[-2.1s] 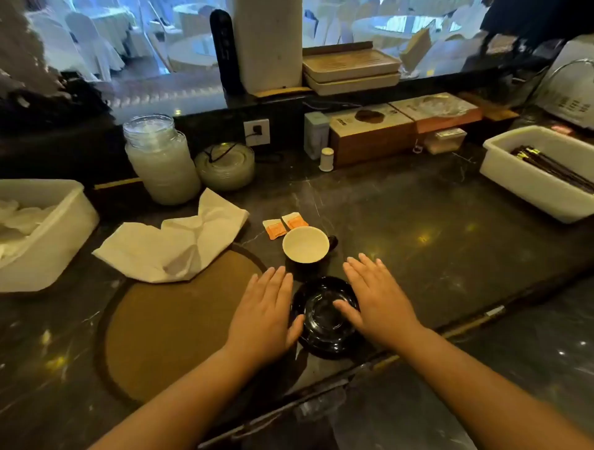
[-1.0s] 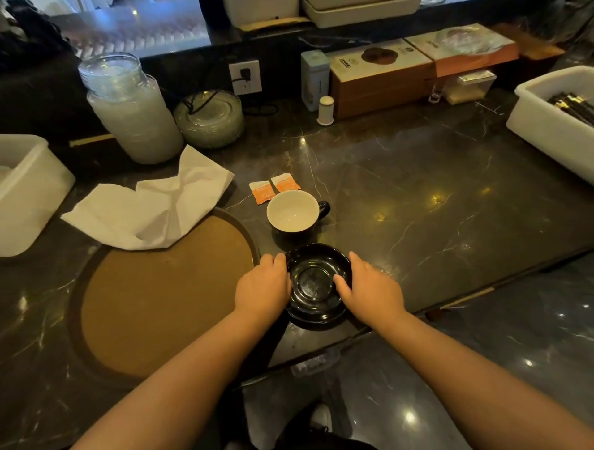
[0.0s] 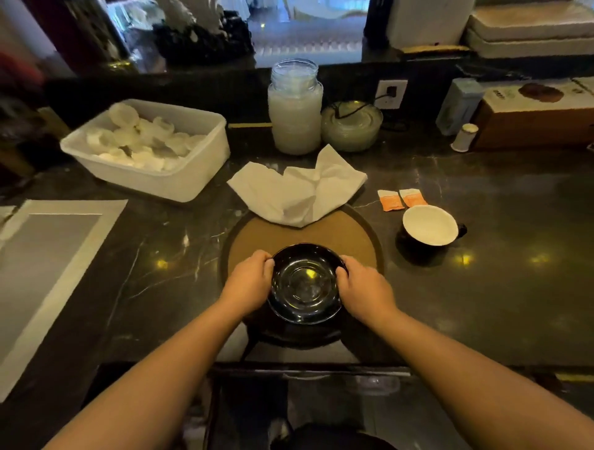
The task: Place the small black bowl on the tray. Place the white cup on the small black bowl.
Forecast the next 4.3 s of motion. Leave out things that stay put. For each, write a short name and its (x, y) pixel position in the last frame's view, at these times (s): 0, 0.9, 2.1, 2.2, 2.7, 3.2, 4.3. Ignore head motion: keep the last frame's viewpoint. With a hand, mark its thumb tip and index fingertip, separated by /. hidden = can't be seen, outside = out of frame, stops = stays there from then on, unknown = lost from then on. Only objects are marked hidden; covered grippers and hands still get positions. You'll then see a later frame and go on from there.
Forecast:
small black bowl (saucer): (306, 283) (267, 290) stops
black cup with white inside: (430, 229) (430, 229) (430, 229) (430, 229) (428, 228) (424, 227) (262, 273)
left hand: (272, 257)/(273, 263) (241, 265)/(233, 271) (343, 268)/(338, 228) (364, 265)/(357, 223) (420, 253)/(406, 212) (415, 246)/(410, 206) (252, 299)/(250, 252)
right hand: (338, 264)/(336, 259) (297, 275)/(301, 267) (369, 268)/(391, 243) (387, 266)/(409, 239) (434, 253)/(454, 211) (431, 251)/(436, 211) (269, 299)/(278, 249)

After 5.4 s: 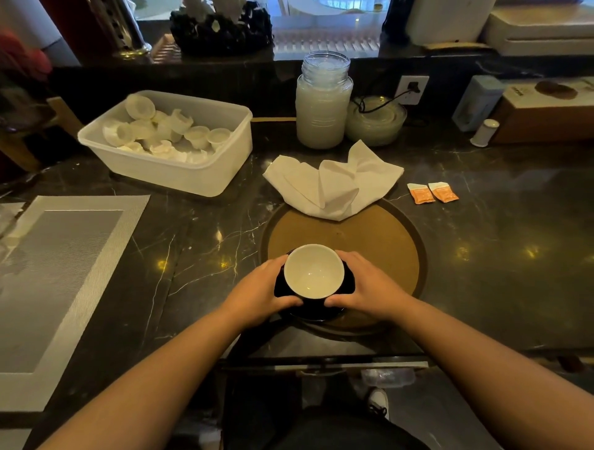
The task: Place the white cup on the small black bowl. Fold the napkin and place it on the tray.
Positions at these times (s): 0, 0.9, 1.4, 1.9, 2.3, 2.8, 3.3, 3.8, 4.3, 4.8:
white cloth napkin: (334, 185) (334, 185) (334, 185) (330, 187) (338, 185) (349, 166) (344, 102) (358, 120) (339, 191) (329, 177)
left hand: (304, 300)/(295, 252) (303, 286)/(285, 233) (306, 203)/(300, 186) (294, 193)/(299, 173) (295, 187)/(293, 187) (255, 145)/(257, 141) (236, 31)/(236, 35) (233, 120)/(234, 116) (234, 204)/(242, 195) (247, 138)/(243, 139)
right hand: (323, 301)/(325, 250) (341, 269)/(344, 233) (357, 171)/(355, 159) (362, 159)/(361, 162) (390, 156)/(387, 158) (461, 130)/(451, 139) (470, 34)/(461, 38) (488, 111)/(477, 116) (470, 194)/(464, 200) (407, 129)/(404, 134)

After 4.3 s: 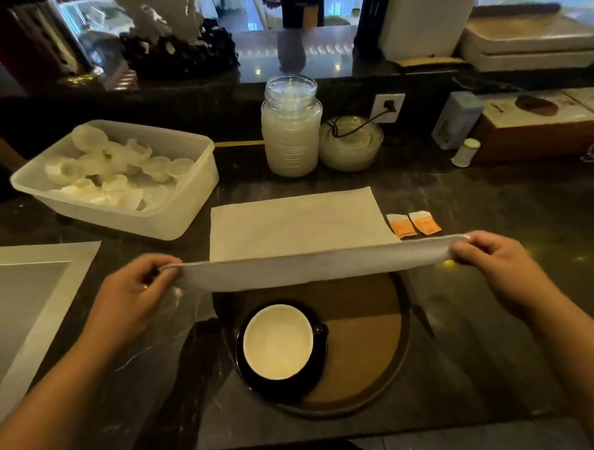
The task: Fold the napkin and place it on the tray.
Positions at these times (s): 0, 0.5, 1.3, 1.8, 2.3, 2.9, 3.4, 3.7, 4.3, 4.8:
white cloth napkin: (302, 249) (299, 213) (305, 223) (304, 222) (304, 222) (303, 222) (312, 219) (328, 222) (332, 225) (322, 209)
left hand: (177, 273)/(184, 265) (204, 177)/(200, 177) (228, 215)/(224, 192) (253, 231)/(242, 215) (253, 232)/(243, 215) (252, 232)/(241, 217) (254, 240)/(240, 224) (263, 252)/(246, 231) (260, 260)/(246, 233) (274, 251)/(264, 225)
right hand: (451, 245)/(445, 253) (381, 158)/(379, 164) (374, 185)/(384, 184) (374, 210)/(388, 215) (366, 207)/(375, 198) (362, 202)/(374, 206) (372, 200)/(379, 204) (387, 205)/(393, 207) (396, 199)/(398, 205) (352, 143)/(352, 149)

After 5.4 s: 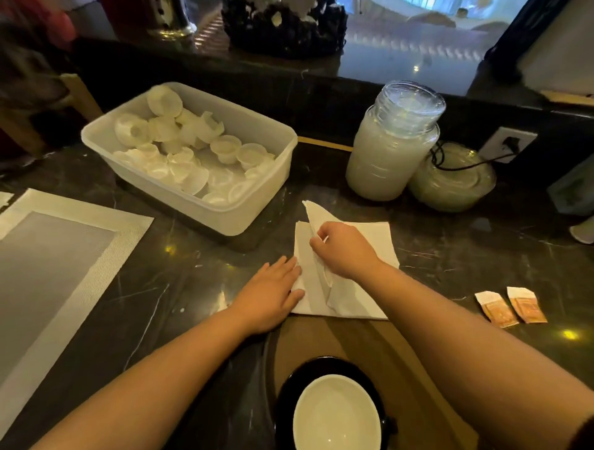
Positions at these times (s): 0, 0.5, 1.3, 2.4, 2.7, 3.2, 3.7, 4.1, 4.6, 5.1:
white cloth napkin: (345, 274) (343, 265) (351, 271) (425, 237) (457, 207) (388, 322) (379, 306) (376, 304) stops
left hand: (303, 287)/(301, 259) (273, 265)/(277, 253) (292, 290)/(298, 269) (370, 170)/(377, 167) (388, 190)/(398, 176) (326, 329)/(338, 333) (336, 268)/(332, 264) (328, 281)/(330, 264) (353, 317)/(368, 296) (354, 318)/(367, 296)
right hand: (309, 236)/(313, 242) (297, 240)/(308, 261) (394, 226)/(386, 215) (503, 180)/(501, 182) (536, 201)/(534, 200) (440, 346)/(441, 352) (429, 287)/(433, 290) (424, 284)/(435, 281) (417, 300)/(427, 306) (414, 293)/(417, 294)

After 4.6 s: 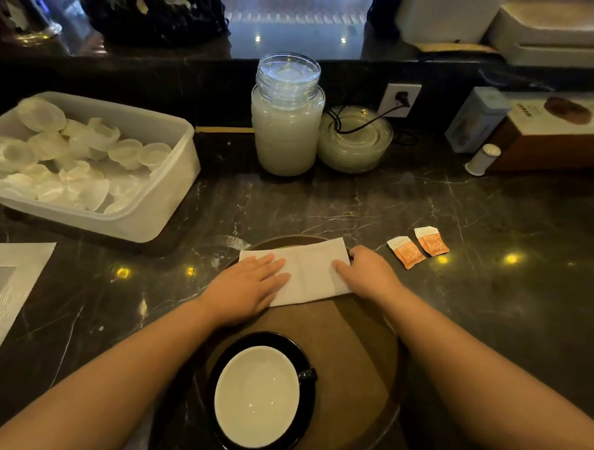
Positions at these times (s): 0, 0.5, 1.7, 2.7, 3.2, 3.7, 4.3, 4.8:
white cloth napkin: (299, 272) (298, 270) (301, 269) (309, 267) (366, 294) (363, 340) (355, 349) (352, 347)
left hand: (277, 290)/(290, 268) (278, 291)/(290, 268) (277, 277)/(281, 267) (265, 286)/(281, 263) (345, 273)/(342, 276) (346, 321)/(337, 324) (340, 328)/(327, 325) (339, 331)/(329, 322)
right hand: (333, 260)/(346, 263) (329, 254)/(336, 254) (297, 278)/(303, 268) (333, 260)/(337, 258) (377, 263)/(377, 247) (384, 330)/(388, 324) (372, 333)/(380, 320) (350, 391)/(356, 382)

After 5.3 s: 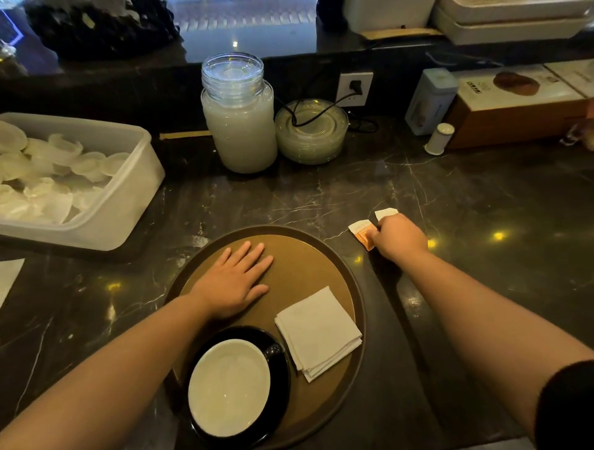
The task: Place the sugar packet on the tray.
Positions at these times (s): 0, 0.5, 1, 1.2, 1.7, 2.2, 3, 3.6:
orange and white sugar packet: (387, 217) (392, 212) (388, 219) (386, 222) (350, 227) (291, 263) (293, 277) (296, 280)
orange and white sugar packet: (364, 234) (364, 234) (386, 224) (385, 225) (349, 230) (289, 268) (291, 282) (294, 284)
left hand: (268, 286)/(272, 253) (267, 283)/(269, 251) (267, 283)/(269, 250) (267, 282)/(269, 250) (267, 279)/(273, 253) (278, 253)/(278, 265) (280, 265)/(272, 274) (284, 268)/(277, 271)
right hand: (374, 228)/(384, 235) (392, 214)/(397, 214) (391, 220)/(397, 220) (389, 221)/(394, 218) (351, 229)/(357, 220) (290, 263)/(289, 252) (295, 274)/(304, 278) (300, 277)/(310, 285)

